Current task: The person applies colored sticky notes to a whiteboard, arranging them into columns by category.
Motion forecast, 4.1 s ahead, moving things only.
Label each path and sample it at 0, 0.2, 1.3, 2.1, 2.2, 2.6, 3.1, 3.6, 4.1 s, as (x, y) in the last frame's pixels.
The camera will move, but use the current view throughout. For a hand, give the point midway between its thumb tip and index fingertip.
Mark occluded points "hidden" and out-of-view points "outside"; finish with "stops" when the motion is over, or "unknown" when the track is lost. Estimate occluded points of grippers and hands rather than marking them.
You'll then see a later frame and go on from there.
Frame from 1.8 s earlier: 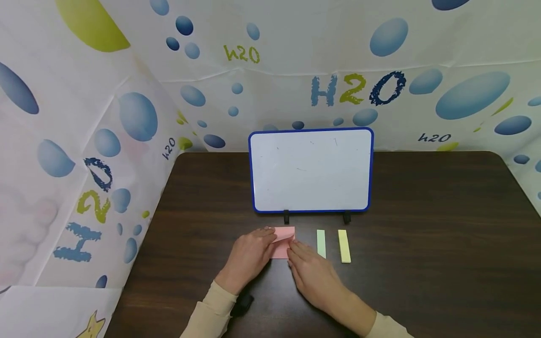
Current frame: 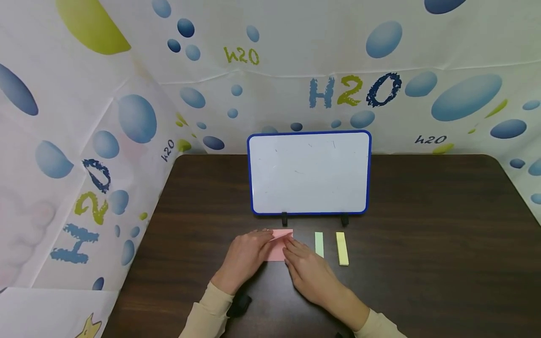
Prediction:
pink square sticky note: (279, 235) (279, 234) (276, 232) (274, 227) (274, 227) (273, 225) (271, 221) stops
left hand: (270, 238) (269, 238) (266, 236) (263, 232) (262, 231) (261, 229) stops

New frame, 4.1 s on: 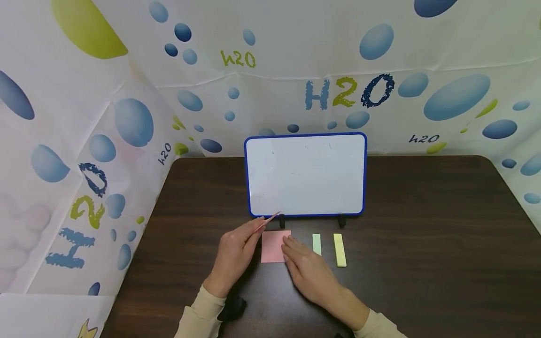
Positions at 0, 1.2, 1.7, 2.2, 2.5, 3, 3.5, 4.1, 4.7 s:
pink square sticky note: (268, 221) (267, 205) (269, 205) (270, 203) (272, 196) (271, 193) (270, 181) (263, 170) (266, 159)
left hand: (258, 226) (256, 208) (259, 208) (261, 205) (261, 199) (260, 194) (258, 183) (252, 171) (254, 158)
right hand: (276, 252) (328, 202) (334, 194) (335, 193) unknown

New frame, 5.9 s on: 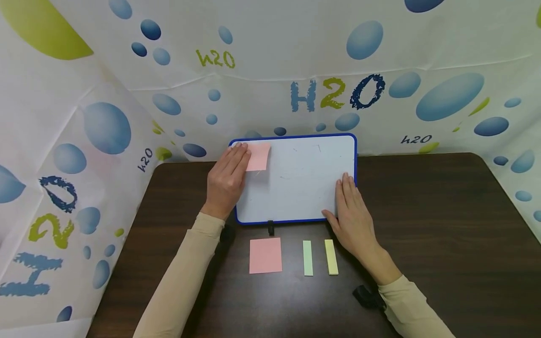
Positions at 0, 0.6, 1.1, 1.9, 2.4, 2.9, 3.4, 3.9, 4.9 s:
left hand: (243, 156) (246, 159) (247, 161) (248, 160) (250, 163) (251, 165) (254, 169) (256, 176) (255, 182)

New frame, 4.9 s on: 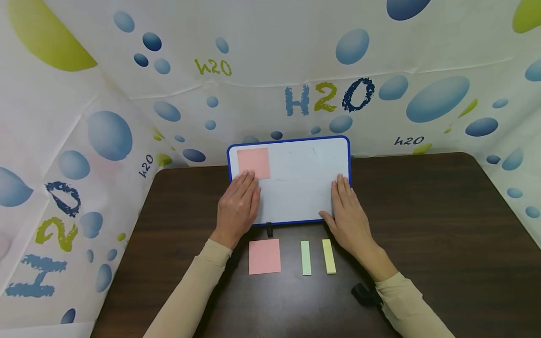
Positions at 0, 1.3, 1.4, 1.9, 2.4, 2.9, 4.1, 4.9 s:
left hand: (253, 183) (252, 205) (254, 211) (254, 239) (254, 260) unknown

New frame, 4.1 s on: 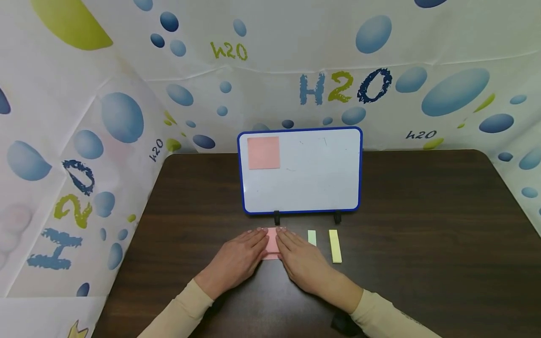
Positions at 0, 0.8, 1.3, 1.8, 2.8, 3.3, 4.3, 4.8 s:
right hand: (271, 247) (273, 246) (271, 245) (270, 242) (275, 262) (268, 259) stops

